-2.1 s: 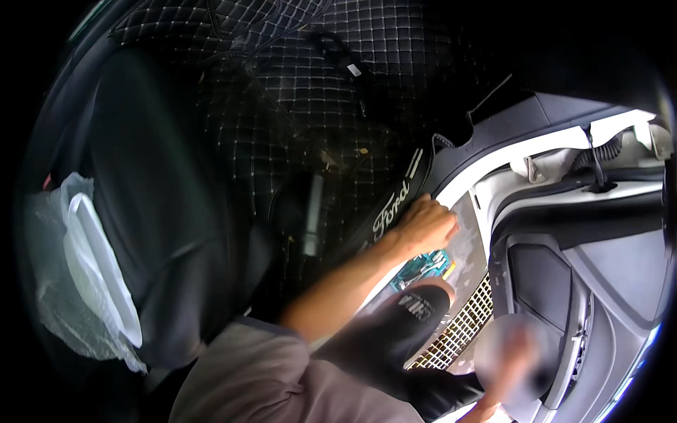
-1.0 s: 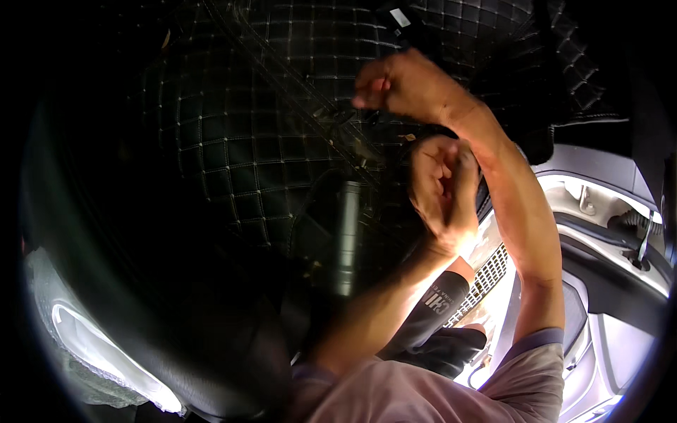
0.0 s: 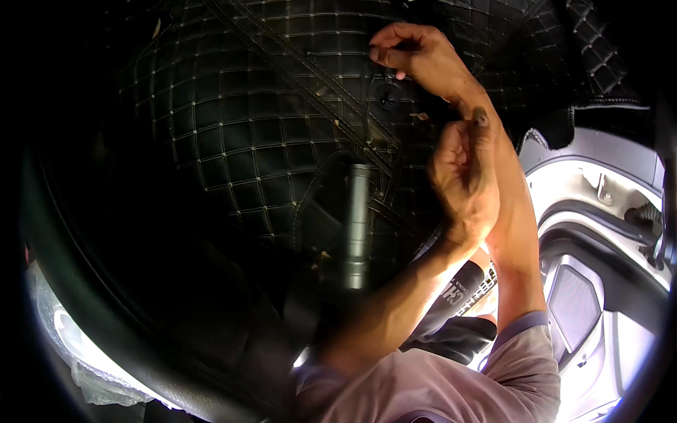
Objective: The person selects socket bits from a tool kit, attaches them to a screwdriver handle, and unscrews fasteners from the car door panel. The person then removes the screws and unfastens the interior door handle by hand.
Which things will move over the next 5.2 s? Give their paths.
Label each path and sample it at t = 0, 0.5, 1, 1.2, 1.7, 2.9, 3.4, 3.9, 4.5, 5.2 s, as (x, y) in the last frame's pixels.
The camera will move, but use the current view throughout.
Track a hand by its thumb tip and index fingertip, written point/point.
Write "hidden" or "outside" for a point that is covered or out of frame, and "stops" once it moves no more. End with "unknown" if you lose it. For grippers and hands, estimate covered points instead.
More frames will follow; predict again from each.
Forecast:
small black screw: (385, 99) (385, 99) (407, 96) (418, 94) (453, 90) hidden hidden hidden hidden hidden
short chrome socket: hidden hidden hidden hidden hidden (534, 166) (536, 166) (551, 174) (518, 272) hidden
left hand: (485, 118)/(491, 138) (484, 116)/(491, 142) (500, 119)/(500, 147) (485, 117)/(493, 137) (421, 89)/(442, 81) (530, 147)/(539, 155) (524, 144)/(539, 154) (552, 164)/(548, 178) (544, 172)/(533, 156) (524, 194)/(517, 180)
right hand: (373, 52)/(371, 43) (429, 56)/(432, 44) (393, 102)/(388, 82) (396, 107)/(390, 83) (463, 102)/(469, 82) (515, 184)/(545, 163) (519, 185)/(548, 165) (548, 188)/(557, 177) (516, 257)/(518, 250) (467, 239)/(463, 237)

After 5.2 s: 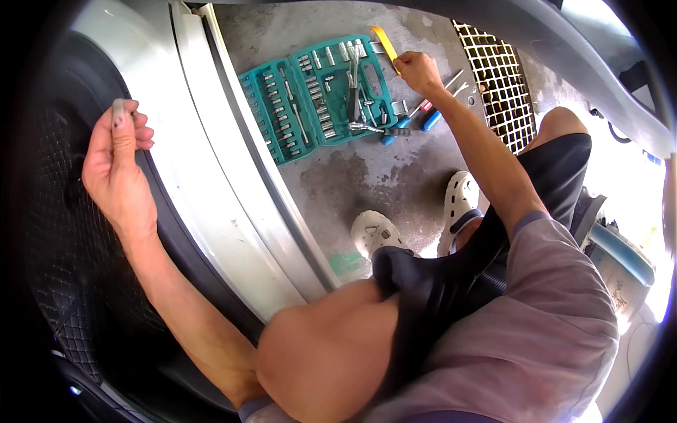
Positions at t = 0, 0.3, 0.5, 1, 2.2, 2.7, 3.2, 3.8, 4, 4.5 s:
chrome socket bit: hidden hidden hidden hidden (183, 80) (175, 83) (159, 94) (152, 95) (141, 81) (143, 156)
left hand: (123, 108)/(134, 97) (159, 103)/(165, 99) (160, 109)/(165, 102) (144, 105)/(147, 87) (133, 99)/(156, 79) (130, 102)/(151, 77) (125, 104)/(149, 78) (123, 104)/(150, 82) (118, 94)/(141, 80) (108, 142)/(123, 123)
right hand: (397, 59)/(397, 63) (354, 56)/(362, 62) (338, 61)/(338, 61) (333, 86)/(337, 84) (195, 96)/(180, 70) (185, 101)/(177, 70) (166, 112)/(162, 83) (157, 101)/(166, 82) (150, 92)/(150, 68) (120, 164)/(94, 151)

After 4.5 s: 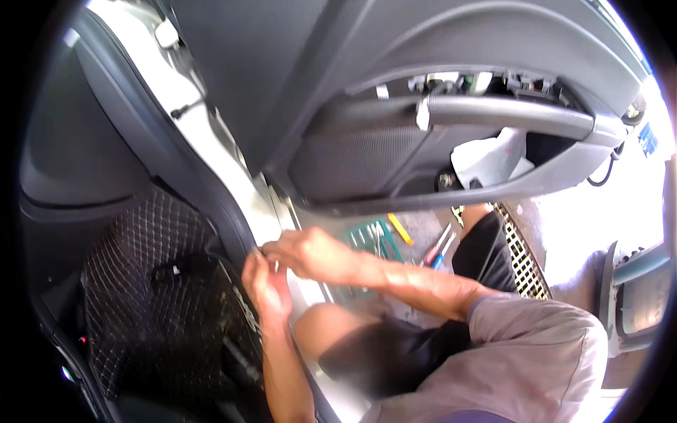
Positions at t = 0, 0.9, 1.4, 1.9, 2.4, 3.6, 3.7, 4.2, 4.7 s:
black-handled socket screwdriver: hidden hidden (382, 264) (388, 245) (430, 281) (415, 318) (408, 330) (396, 327) (399, 324)
black-handled ratchet wrench: (394, 277) (394, 277) (394, 277) (396, 273) (443, 299) (400, 308) hidden hidden hidden
chrome socket bit: (275, 265) (265, 254) (275, 253) (274, 249) hidden (298, 270) (296, 268) (299, 273) (297, 275)
long chrome socket: hidden hidden hidden (387, 215) (405, 256) (397, 329) (398, 338) (381, 320) (385, 327)
left hand: (257, 252)/(265, 247) (255, 247)/(258, 242) (264, 243)/(267, 239) (265, 239)/(269, 236) unknown
right hand: (276, 261)/(264, 251) (348, 239)/(354, 240) (379, 233)/(384, 232) (386, 226)/(386, 226) (407, 258)/(412, 263) (409, 328)/(410, 329) (408, 332)/(410, 332) (389, 316)/(392, 317) (393, 327)/(394, 327)

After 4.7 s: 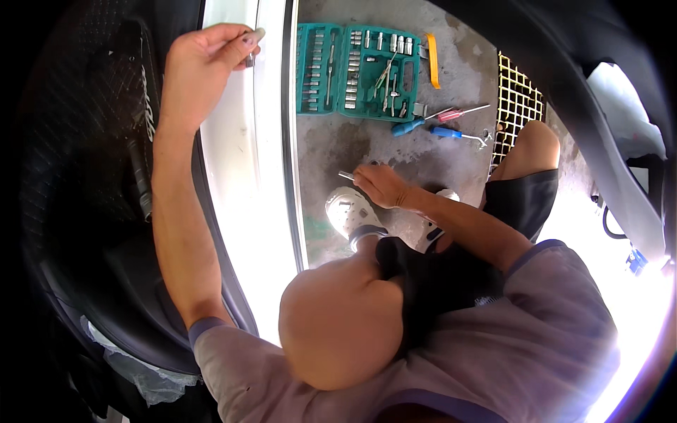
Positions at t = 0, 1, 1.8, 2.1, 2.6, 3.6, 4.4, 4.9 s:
black-handled socket screwdriver: (364, 177) (375, 172) (387, 168) (387, 168) (386, 168) (452, 90) (435, 94) (439, 96)
black-handled ratchet wrench: hidden hidden (397, 176) (397, 176) (419, 161) (471, 126) (453, 141) (460, 141)
chrome socket bit: (250, 59) (257, 72) (259, 79) (260, 82) (260, 76) (259, 65) (251, 68) (251, 70)
long chrome socket: (346, 176) (362, 152) (413, 143) stops
left hand: (249, 36)/(254, 30) (258, 46)/(264, 46) (260, 52)/(266, 54) (265, 52)/(269, 54) (264, 45)/(266, 50) (261, 40)/(268, 44) (257, 39)/(261, 45) (256, 42)/(261, 47)
right hand: (354, 178)/(356, 177) (373, 163)/(375, 165) (414, 152)/(417, 153) (415, 155)/(423, 145) (374, 165)/(385, 155) (475, 88)/(462, 98) (456, 106)/(447, 108) (464, 100)/(452, 99)

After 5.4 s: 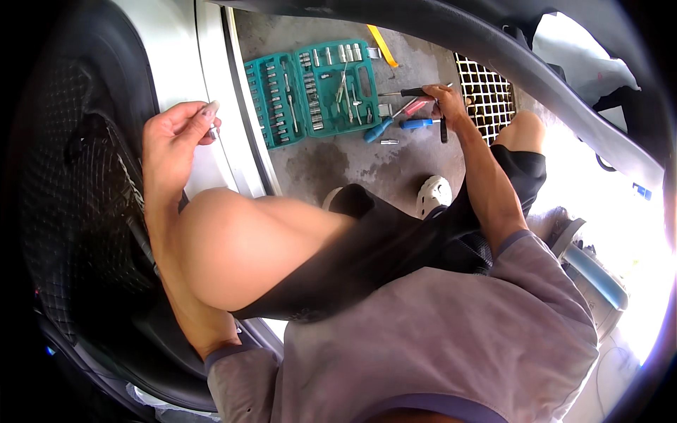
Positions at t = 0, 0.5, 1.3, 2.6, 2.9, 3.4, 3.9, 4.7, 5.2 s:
black-handled socket screwdriver: (407, 93) (408, 127) (364, 172) (293, 163) (246, 167) (254, 173) (251, 175) (248, 211) (301, 228)
black-handled ratchet wrench: (443, 124) (457, 161) hidden hidden hidden hidden hidden hidden hidden
small black screw: hidden hidden hidden hidden hidden (76, 162) (77, 173) (56, 209) (37, 249)
chrome socket bit: (214, 132) (210, 139) (211, 130) (128, 137) (112, 153) (90, 166) (93, 179) (75, 215) (99, 236)
left hand: (212, 108)/(216, 110) (205, 113)/(210, 114) (207, 104)/(212, 102) (99, 137)/(115, 115) (85, 153)/(100, 125) (67, 175)/(78, 147) (63, 185)/(74, 158) (48, 224)/(56, 194) (66, 250)/(74, 219)
right hand: (426, 86)/(422, 89) (429, 130)/(422, 128) (383, 171)/(381, 161) (303, 200)/(288, 154) (249, 199)/(231, 154) (252, 216)/(233, 180) (253, 221)/(233, 176) (254, 262)/(227, 232) (309, 295)/(294, 245)

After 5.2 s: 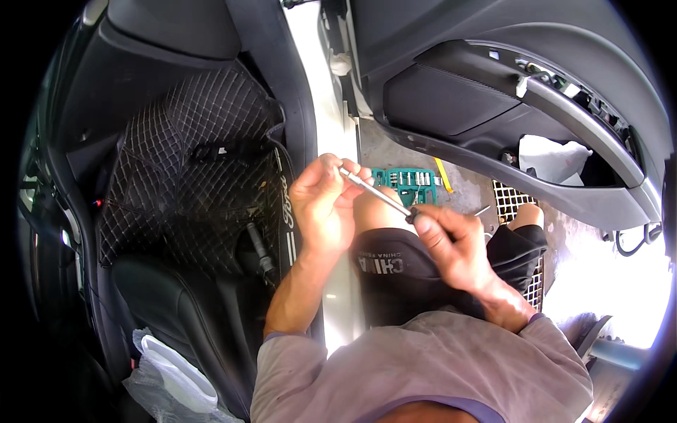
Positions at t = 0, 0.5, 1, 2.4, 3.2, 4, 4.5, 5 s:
black-handled socket screwdriver: (413, 216) (464, 205) (494, 186) (629, 201) (632, 195) (655, 171) (652, 170) (648, 166)
small black screw: (340, 153) (365, 150) (417, 124) hidden (607, 122) (630, 139) stops
chrome socket bit: (350, 177) (380, 160) (437, 136) (616, 147) (622, 138) (633, 144) (648, 152) (644, 148)
left hand: (332, 169)/(341, 165) (361, 154)/(373, 146) (410, 123)/(419, 120) (605, 129)/(593, 109) (609, 117)/(602, 103) (610, 131)/(610, 127) (604, 132)/(608, 128) (604, 133)/(606, 126)
right hand: (418, 223)/(412, 215) (476, 209)/(461, 211) (491, 203)/(509, 171) (631, 226)/(639, 224) (626, 216)/(640, 223) (654, 175)/(661, 180) (649, 176)/(658, 183) (644, 175)/(654, 179)

